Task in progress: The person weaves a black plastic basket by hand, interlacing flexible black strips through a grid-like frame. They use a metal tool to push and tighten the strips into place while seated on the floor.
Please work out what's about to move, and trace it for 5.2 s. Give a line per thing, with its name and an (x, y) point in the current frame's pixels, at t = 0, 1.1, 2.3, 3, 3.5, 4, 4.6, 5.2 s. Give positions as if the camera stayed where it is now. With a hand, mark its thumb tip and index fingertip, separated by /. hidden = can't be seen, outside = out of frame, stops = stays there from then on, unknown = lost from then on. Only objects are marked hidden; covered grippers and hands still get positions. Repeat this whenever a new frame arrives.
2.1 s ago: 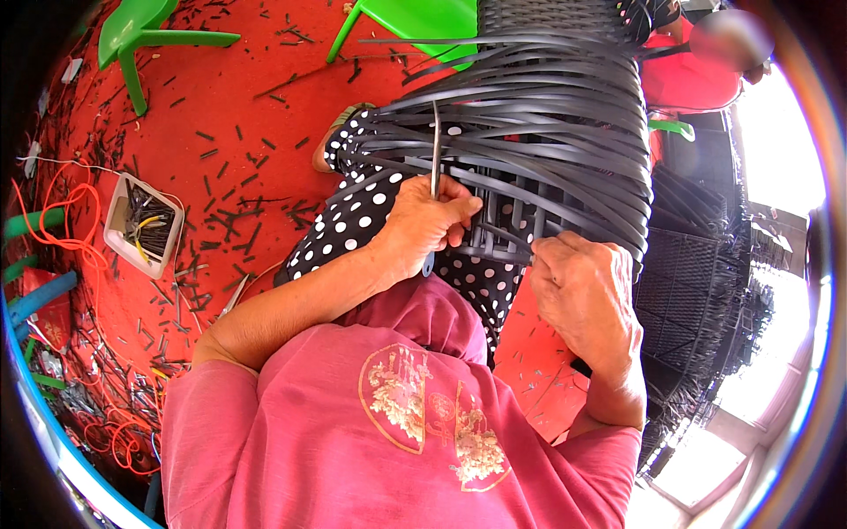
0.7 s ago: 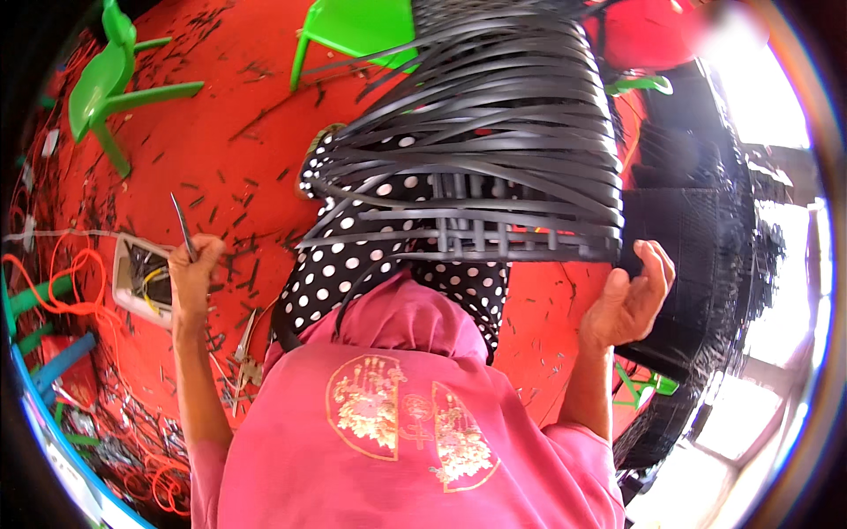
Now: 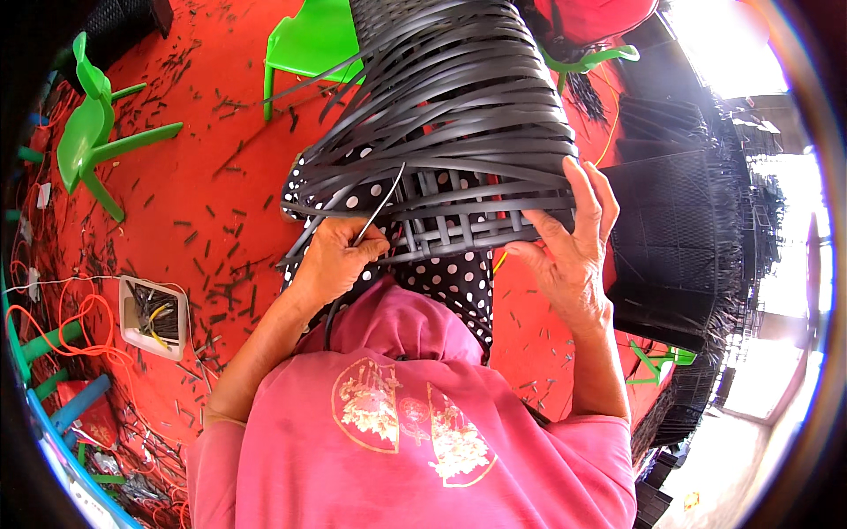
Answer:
metal weaving tool: (367, 227) (423, 263) (515, 288) (507, 288) (527, 240) (423, 257) (505, 308) (501, 312)
black woven plastic basket: (457, 119) (463, 124) (503, 105) (521, 99) (499, 74) (502, 97) (490, 99) (490, 99)
flexible black plastic strip: hidden hidden hidden hidden hidden hidden (650, 234) (630, 248)
left hand: (383, 244)/(382, 251) (426, 268)/(433, 250) (483, 267)/(534, 240) (509, 242)/(544, 218) (517, 213)/(533, 195) (428, 301)/(430, 287) (508, 323)/(506, 319) (506, 313)/(509, 307)
right hand: (507, 251)/(536, 214) (494, 248)/(506, 240) (540, 246)/(572, 222) (546, 234)/(573, 197) (560, 225)/(573, 206) (495, 275)/(497, 268) (632, 310)/(635, 288) (558, 336)/(559, 321)

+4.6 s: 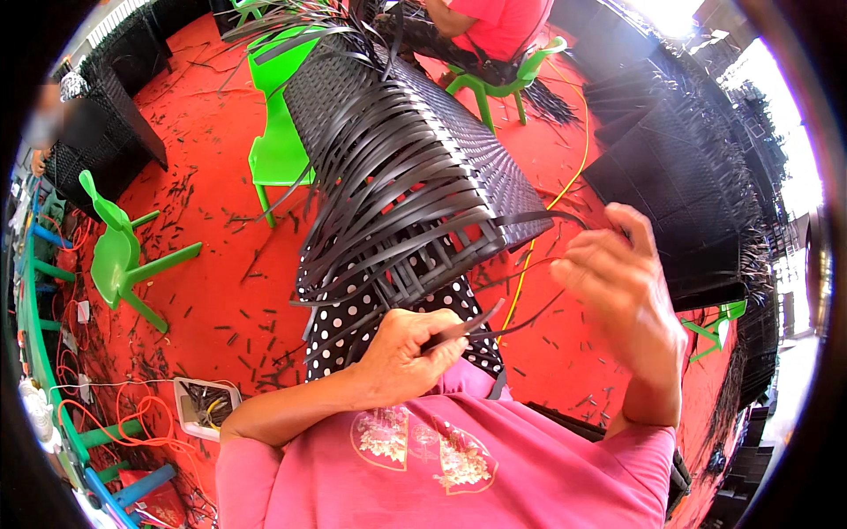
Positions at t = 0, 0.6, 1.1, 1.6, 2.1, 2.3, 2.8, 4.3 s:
metal weaving tool: (457, 331) (463, 336) (441, 245) (407, 217) (345, 252) (391, 263) (365, 244) (279, 293)
black woven plastic basket: (404, 165) (404, 165) (413, 155) (403, 157) (387, 167) (387, 166) (385, 170) (381, 186)
flexible black plastic strip: (562, 217) (571, 236) (568, 183) (557, 162) (505, 198) (513, 211) (482, 201) (475, 210)
left hand: (463, 343)/(461, 340) (467, 335)/(471, 330) (447, 271)/(451, 242) (440, 238)/(446, 247) (388, 276)/(402, 276) (405, 275)/(417, 265) (394, 261)/(406, 261) (303, 275)/(314, 276)
right hand: (576, 294)/(564, 273) (519, 342)/(513, 329) (517, 243)/(521, 237) (485, 240)/(496, 229) (441, 263)/(432, 255) (465, 265)/(461, 256) (444, 246)/(415, 232) (514, 229)/(506, 212)

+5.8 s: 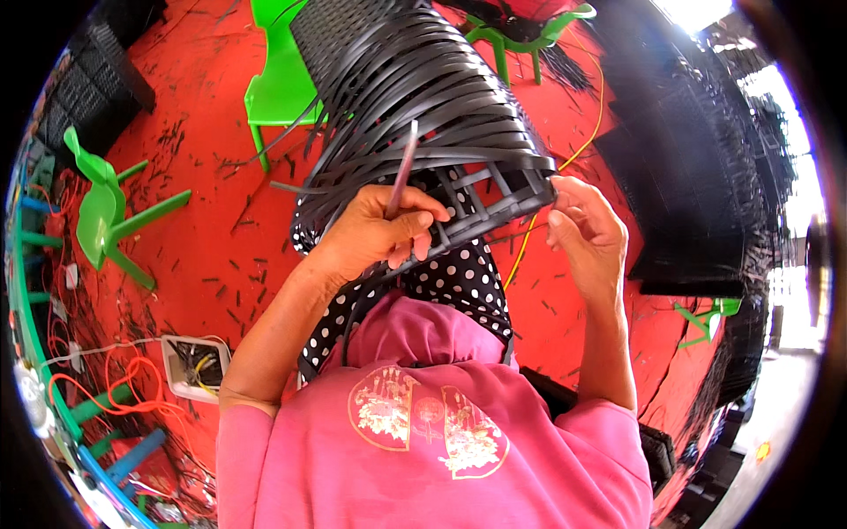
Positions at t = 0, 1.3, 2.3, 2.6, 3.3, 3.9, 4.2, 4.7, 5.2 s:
metal weaving tool: (398, 192) (165, 401) (338, 226) (337, 214) (417, 211) (375, 206) (340, 217) (345, 173) (367, 215)
black woven plastic basket: (423, 112) (376, 119) (375, 133) (369, 135) (397, 124) (405, 119) (401, 121) (479, 91) (468, 89)
flexible black plastic strip: (536, 161) (536, 162) (422, 219) (408, 237) (471, 157) (468, 164) hidden hidden hidden
left hand: (425, 217)/(438, 223) (253, 436)/(288, 454) (374, 258)/(369, 253) (375, 242)/(380, 234) (433, 240)/(444, 239) (410, 225)/(422, 226) (380, 221)/(388, 224) (386, 207)/(384, 201) (415, 226)/(418, 226)
right hand: (552, 217)/(553, 183) (485, 267)/(487, 260) (469, 196)/(458, 183) (411, 235)/(398, 219) (474, 206)/(469, 192) (473, 208)/(469, 193) (459, 211)/(456, 192) (414, 251)/(422, 249) (435, 255)/(441, 251)

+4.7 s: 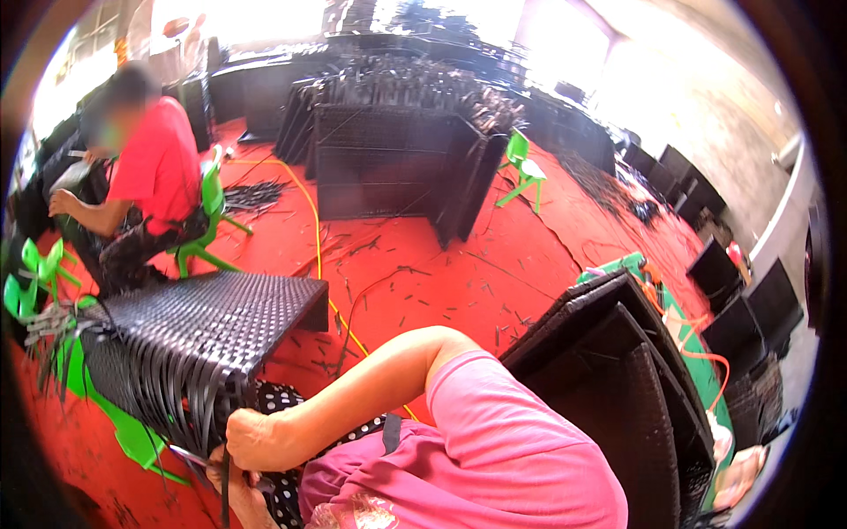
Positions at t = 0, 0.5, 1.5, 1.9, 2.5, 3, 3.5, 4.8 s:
metal weaving tool: (199, 460) (227, 469) (216, 497) (285, 506) (247, 519) (262, 492) outside (246, 477)
black woven plastic basket: (192, 344) (184, 356) (179, 406) (175, 415) (176, 421) (178, 410) (179, 406) (165, 379)
left hand: (233, 454)/(230, 452) (247, 450)/(252, 446) (248, 486)/(250, 469) (307, 504)/(303, 489) (266, 514)/(270, 522) (264, 491)/(254, 483) (282, 526)/(286, 524) (259, 462)/(261, 462)
right hand: (263, 461)/(265, 455) (270, 452)/(270, 447) (269, 464)/(272, 461) (297, 484)/(305, 489) (292, 508)/(283, 502) (289, 506)/(275, 504) (286, 517)/(271, 516) (272, 439)/(256, 437)

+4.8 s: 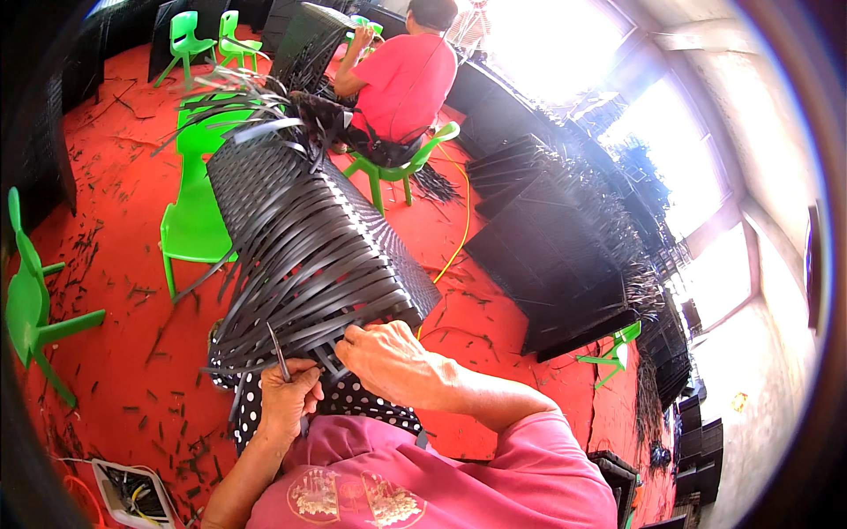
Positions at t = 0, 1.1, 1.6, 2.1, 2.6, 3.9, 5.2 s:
metal weaving tool: (285, 370) (274, 374) (283, 361) (277, 360) (280, 371) (301, 399) (288, 388)
black woven plastic basket: (318, 238) (293, 281) (300, 276) (300, 276) (300, 280) (309, 251) (316, 262)
left hand: (313, 372)/(314, 373) (297, 380)/(304, 375) (312, 367)/(308, 373) (310, 363)/(306, 369) (307, 384)/(307, 389) (296, 396)/(298, 387) (300, 394)/(301, 403)
right hand: (365, 371)/(354, 358) (345, 368)/(346, 355) (357, 370)/(345, 364) (344, 370)/(335, 367) (323, 367)/(313, 357) (353, 382)/(339, 359) (391, 376)/(396, 365)

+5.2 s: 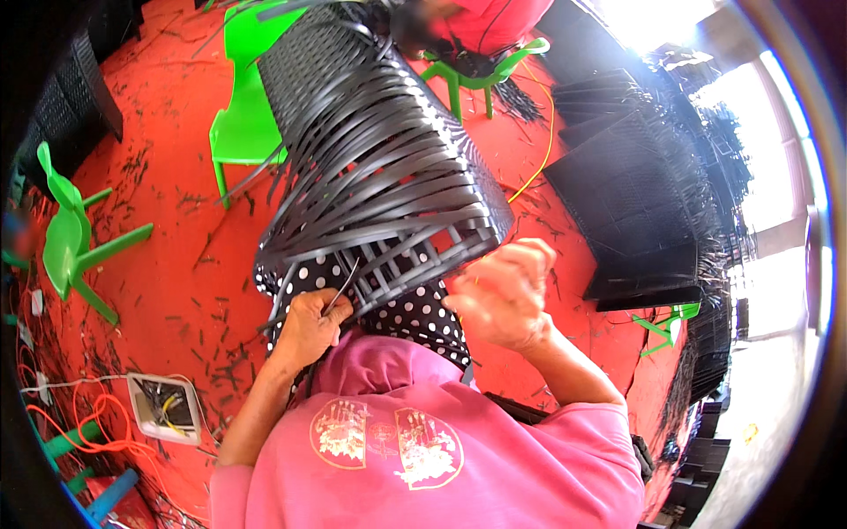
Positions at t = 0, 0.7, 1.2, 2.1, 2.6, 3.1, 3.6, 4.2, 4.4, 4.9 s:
metal weaving tool: (335, 299) (339, 301) (371, 287) (396, 230) (393, 256) (367, 263) (360, 263) (355, 264) (356, 261) (381, 260)
black woven plastic basket: (384, 159) (376, 167) (377, 144) (357, 130) (353, 129) (387, 130) (406, 132) (403, 134) (404, 131) (356, 127)
left hand: (347, 307)/(347, 317) (350, 307)/(350, 316) (379, 287)/(391, 274) (396, 244)/(392, 232) (393, 269)/(388, 259) (383, 279)/(380, 282) (377, 283)/(375, 286) (378, 283)/(375, 286) (376, 280)/(373, 286) (397, 276)/(393, 280)
right hand: (453, 303)/(461, 291) (454, 276)/(467, 249) (488, 241)/(492, 221) (475, 228)/(480, 214) (477, 228)/(473, 193) (464, 228)/(456, 190) (460, 231)/(454, 198) (454, 230)/(452, 202) (453, 228)/(450, 199) (473, 229)/(462, 202)

